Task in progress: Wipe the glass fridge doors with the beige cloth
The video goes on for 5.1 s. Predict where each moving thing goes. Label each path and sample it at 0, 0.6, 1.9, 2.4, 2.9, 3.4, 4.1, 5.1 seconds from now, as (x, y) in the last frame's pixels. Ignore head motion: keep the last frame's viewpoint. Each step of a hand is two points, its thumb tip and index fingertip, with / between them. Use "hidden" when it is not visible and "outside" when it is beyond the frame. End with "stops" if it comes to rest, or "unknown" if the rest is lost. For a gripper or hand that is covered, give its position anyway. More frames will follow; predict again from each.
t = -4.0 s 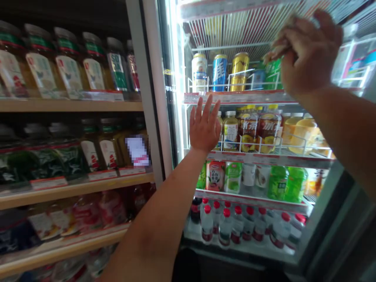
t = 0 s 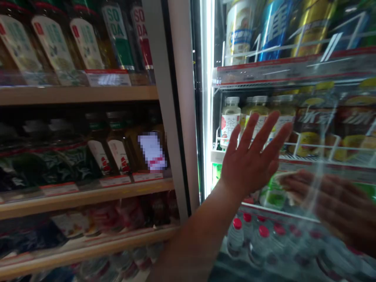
beige cloth: (288, 185) (358, 183) (282, 184) (301, 186) (329, 209) (372, 209) outside outside
left hand: (274, 152)/(286, 125) (263, 158)/(276, 134) (244, 171)/(241, 150) (244, 170)/(242, 151) (244, 171)/(236, 148) (244, 170)/(237, 148) (245, 171)/(239, 149) (290, 176)/(302, 155)
right hand: (313, 204)/(291, 201) (354, 192)/(347, 183) (293, 206)/(276, 191) (314, 210)/(299, 197) (348, 224)/(329, 212) outside/(372, 214) outside outside

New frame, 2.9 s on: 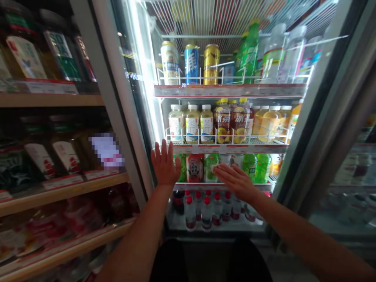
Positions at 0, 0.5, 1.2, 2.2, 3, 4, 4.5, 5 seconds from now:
beige cloth: (219, 170) (235, 166) (271, 158) (250, 162) (205, 139) (254, 116) (276, 128) (263, 152)
left hand: (177, 157)/(171, 142) (178, 157)/(171, 142) (178, 157)/(171, 142) (202, 156)/(202, 142) stops
right hand: (228, 176)/(215, 171) (242, 175)/(232, 168) (270, 167)/(275, 154) (250, 168)/(252, 155) (208, 145)/(200, 130) (255, 131)/(254, 113) (274, 141)/(278, 125) (266, 161)/(264, 148)

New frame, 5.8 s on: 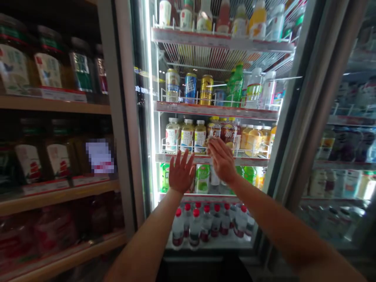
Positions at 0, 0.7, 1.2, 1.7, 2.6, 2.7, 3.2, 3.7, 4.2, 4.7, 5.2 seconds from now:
beige cloth: (211, 146) (180, 130) (195, 102) (228, 91) (202, 88) (205, 101) (187, 107) (162, 83) (184, 72) (236, 92) (238, 105)
left hand: (193, 165)/(194, 154) (185, 143)/(184, 126) (202, 121)/(204, 102) (224, 112)/(236, 96) (207, 113)/(212, 98) (206, 119)/(212, 105) (189, 123)/(192, 110) (173, 107)/(173, 89) (195, 96)/(198, 80) (232, 113)/(246, 100) (227, 115)/(238, 105)
right hand: (214, 152)/(209, 139) (217, 136)/(215, 119) (242, 138)/(242, 123) (243, 140)/(243, 124) (243, 141)/(242, 124) (243, 141)/(242, 124) (243, 141)/(243, 125) (244, 141)/(243, 125) (259, 126)/(260, 110) (266, 124)/(266, 107) (266, 125)/(266, 109)

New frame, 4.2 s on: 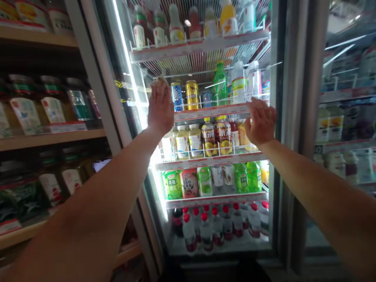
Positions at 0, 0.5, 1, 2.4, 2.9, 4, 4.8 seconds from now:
beige cloth: (160, 85) (213, 93) (219, 105) (145, 118) (158, 154) (161, 163) (185, 152)
left hand: (176, 105)/(176, 89) (215, 113)/(225, 98) (210, 116)/(220, 104) (158, 136)/(159, 121) (161, 167)/(164, 155) (172, 178)/(173, 168) (191, 170)/(196, 158)
right hand: (246, 121)/(244, 105) (253, 117)/(250, 100) (253, 118)/(251, 102) (253, 118)/(252, 102) (254, 118)/(252, 103) (240, 132)/(244, 117) (240, 133)/(244, 118)

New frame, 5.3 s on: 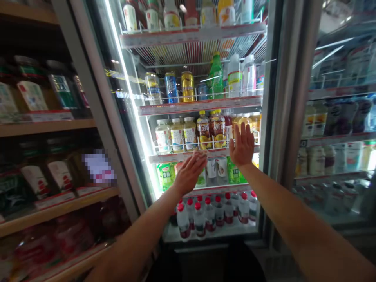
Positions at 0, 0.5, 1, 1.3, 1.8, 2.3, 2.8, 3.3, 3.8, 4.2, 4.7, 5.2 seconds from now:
beige cloth: (200, 157) (214, 157) (215, 152) (221, 158) (244, 160) (245, 168) (233, 182) (245, 168) (258, 158) (248, 165) (221, 166) (199, 159)
left hand: (196, 168)/(207, 159) (207, 168)/(219, 159) (216, 167)/(220, 154) (220, 175)/(224, 164) (172, 167)/(168, 154) (172, 169)/(170, 157) stops
right hand: (230, 140)/(235, 126) (231, 141)/(235, 127) (228, 158)/(227, 144) (218, 173)/(214, 159) (240, 168)/(239, 161) (250, 172)/(244, 161) (239, 183)/(238, 180) (249, 171)/(244, 163) (256, 165)/(254, 154) (248, 172)/(246, 163) (226, 170)/(218, 161) (207, 169)/(197, 160)

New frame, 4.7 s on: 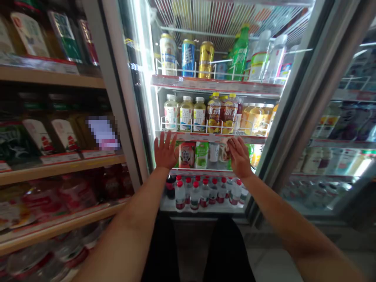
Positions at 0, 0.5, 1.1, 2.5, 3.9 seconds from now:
beige cloth: (227, 150) (208, 140) (187, 160) (185, 167) (194, 184)
left hand: (178, 147)/(177, 135) (178, 147)/(177, 135) (177, 147)/(177, 135) (177, 151)/(176, 139) (176, 180)/(174, 170)
right hand: (231, 155)/(226, 144) (214, 151)/(206, 141) (194, 163)/(184, 156) (195, 171)/(188, 167) (201, 191)/(194, 187)

